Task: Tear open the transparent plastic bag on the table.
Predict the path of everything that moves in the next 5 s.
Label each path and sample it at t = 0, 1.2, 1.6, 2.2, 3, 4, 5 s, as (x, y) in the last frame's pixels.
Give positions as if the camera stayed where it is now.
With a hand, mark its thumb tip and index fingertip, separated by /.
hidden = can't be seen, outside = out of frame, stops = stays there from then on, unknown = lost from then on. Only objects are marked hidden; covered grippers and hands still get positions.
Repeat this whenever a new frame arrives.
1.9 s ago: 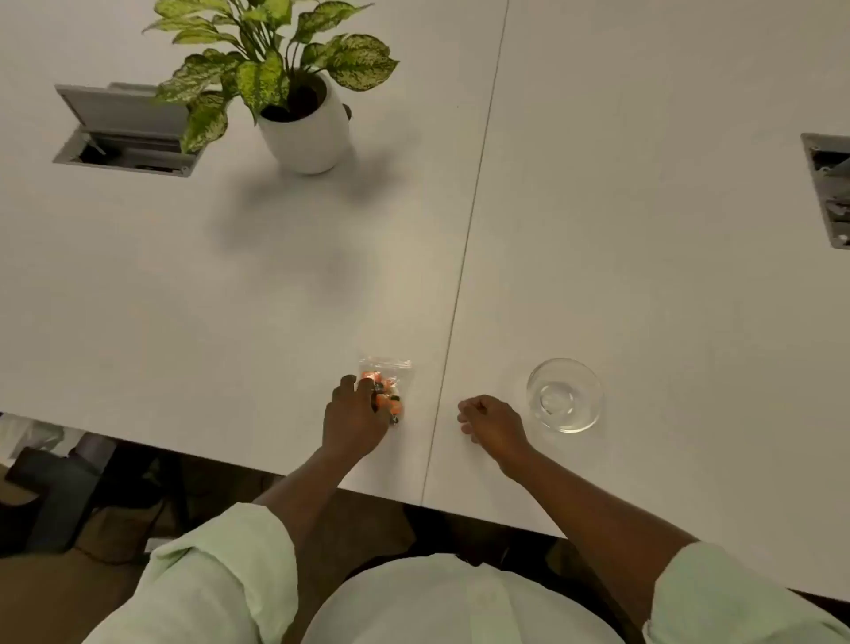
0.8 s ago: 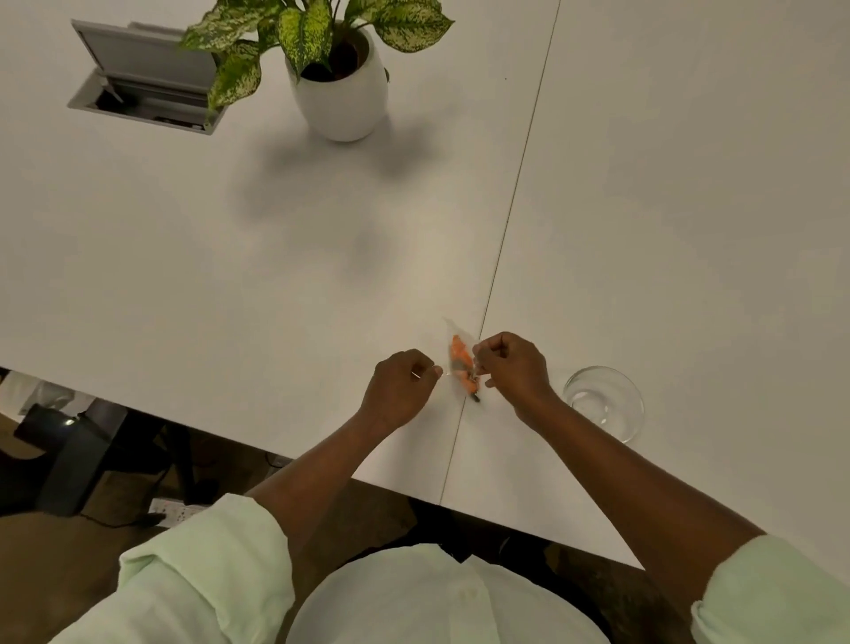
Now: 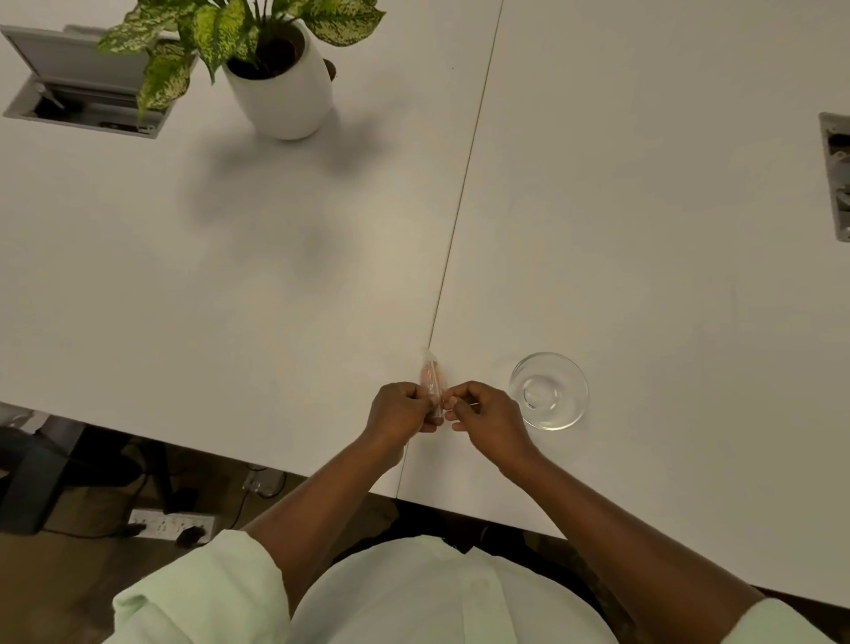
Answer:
small transparent plastic bag: (432, 385) (467, 392) (466, 391) (461, 386) (463, 391) (469, 397) (474, 393)
orange and gold wrapped candies: (432, 388) (463, 390) (462, 389) (457, 383) (460, 391) (466, 397) (471, 392)
left hand: (431, 399)/(435, 409) (472, 411)/(466, 417) (475, 412)/(465, 418) (462, 405)/(464, 419) (465, 413)/(461, 425) (461, 422)/(455, 431) (461, 402)/(457, 414)
right hand: (454, 398)/(445, 400) (479, 394)/(474, 400) (474, 394)/(474, 403) (471, 398)/(474, 408) (472, 412)/(470, 420) (473, 417)/(473, 426) (480, 410)/(486, 426)

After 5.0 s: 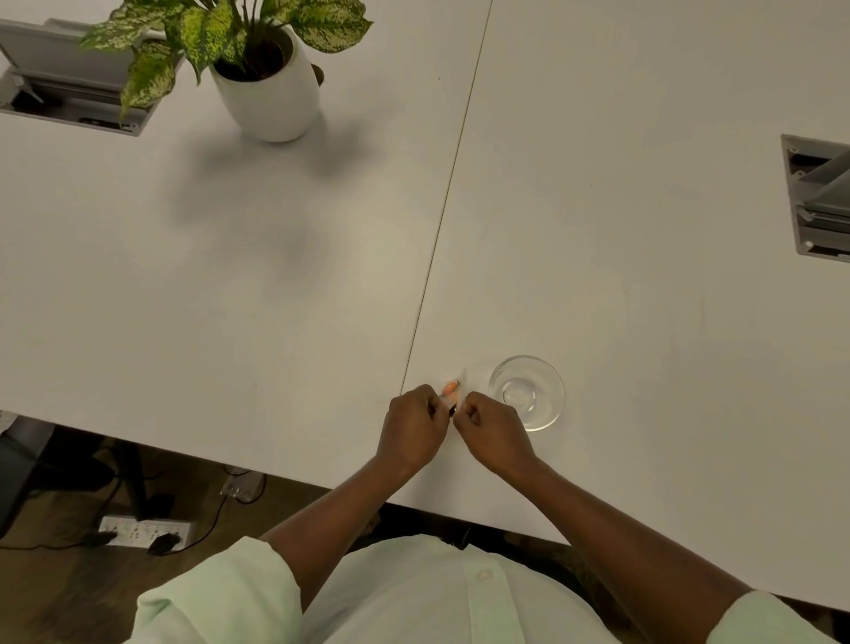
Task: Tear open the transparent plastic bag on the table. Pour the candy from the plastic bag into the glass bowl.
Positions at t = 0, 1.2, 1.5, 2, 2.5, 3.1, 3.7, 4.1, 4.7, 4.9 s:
small transparent plastic bag: (453, 394) (450, 409) (447, 411) (447, 406) (449, 401) (467, 414) (500, 399) stops
orange and gold wrapped candies: (450, 393) (451, 410) (447, 411) (446, 405) (449, 402) (458, 414) (491, 395) (497, 398) (495, 399) (492, 393)
left hand: (440, 403)/(436, 415) (444, 403)/(433, 417) (433, 406)/(419, 406) (425, 388)/(422, 393) (447, 370)/(436, 391) (447, 403)/(454, 408) (474, 383)/(473, 394) (477, 391)/(476, 396) (472, 388)/(473, 390) (465, 385)/(471, 386)
right hand: (458, 411)/(464, 427) (461, 394)/(461, 394) (473, 392)/(475, 389) (460, 380)/(471, 374) (456, 413)/(461, 429) (508, 394)/(490, 413) (537, 397)/(520, 410) (540, 400)/(523, 410) stops

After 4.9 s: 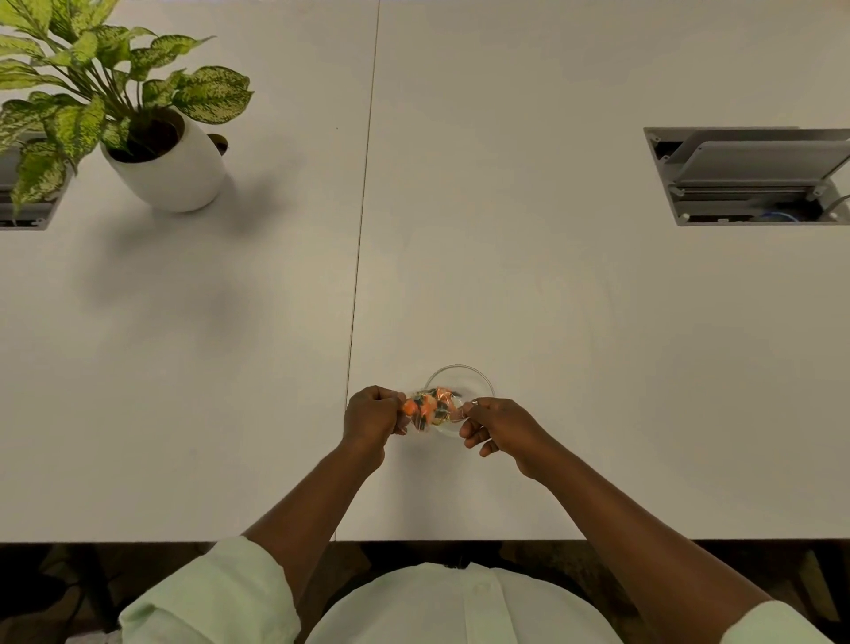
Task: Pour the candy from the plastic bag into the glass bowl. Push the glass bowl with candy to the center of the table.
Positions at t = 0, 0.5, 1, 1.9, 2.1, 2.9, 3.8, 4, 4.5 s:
small transparent plastic bag: (433, 410) (431, 405) (427, 401) (426, 406) (427, 405) (427, 405) (312, 424) (293, 436) (285, 446)
orange and gold wrapped candies: (430, 408) (430, 403) (425, 397) (443, 400) (450, 397) (459, 402) stops
left hand: (397, 406)/(403, 405) (391, 401)/(398, 399) (387, 395)/(395, 393) (383, 404)/(393, 397) (382, 402)/(392, 395) (393, 379)/(401, 381) (278, 453)/(282, 448) (260, 467)/(264, 467) (267, 467)/(239, 462)
right hand: (469, 407)/(457, 418) (469, 402)/(455, 418) (466, 400)/(454, 412) (465, 404)/(455, 414) (466, 404)/(456, 417) (471, 412)/(459, 421) (367, 405)/(361, 390) (352, 415)/(347, 404) (357, 407)/(354, 402)

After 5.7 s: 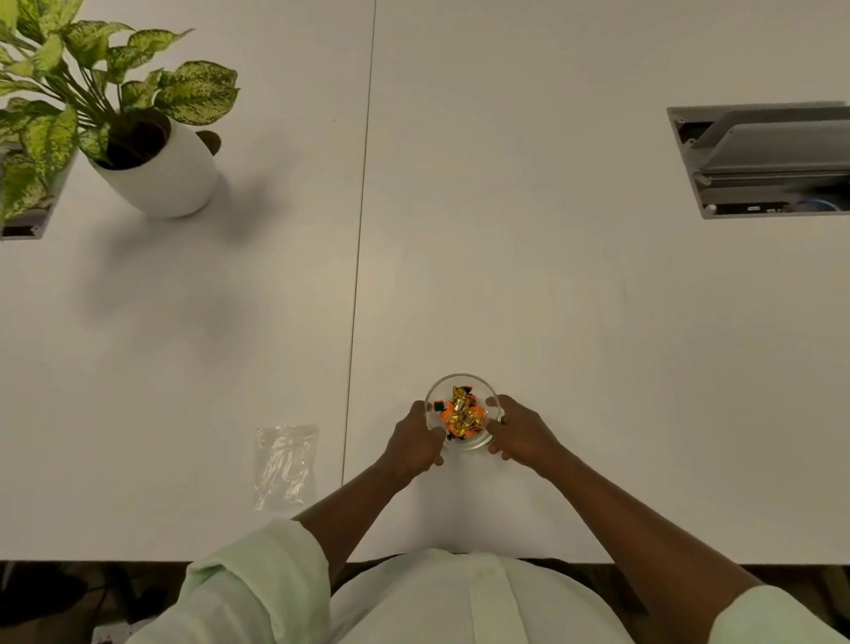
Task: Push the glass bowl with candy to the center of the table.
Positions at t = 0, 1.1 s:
orange and gold wrapped candies: (461, 414) (457, 181)
clear glass bowl: (464, 412) (455, 172)
left hand: (441, 429)/(434, 408) (446, 185)/(437, 170)
right hand: (488, 419)/(486, 405) (476, 184)/(474, 178)

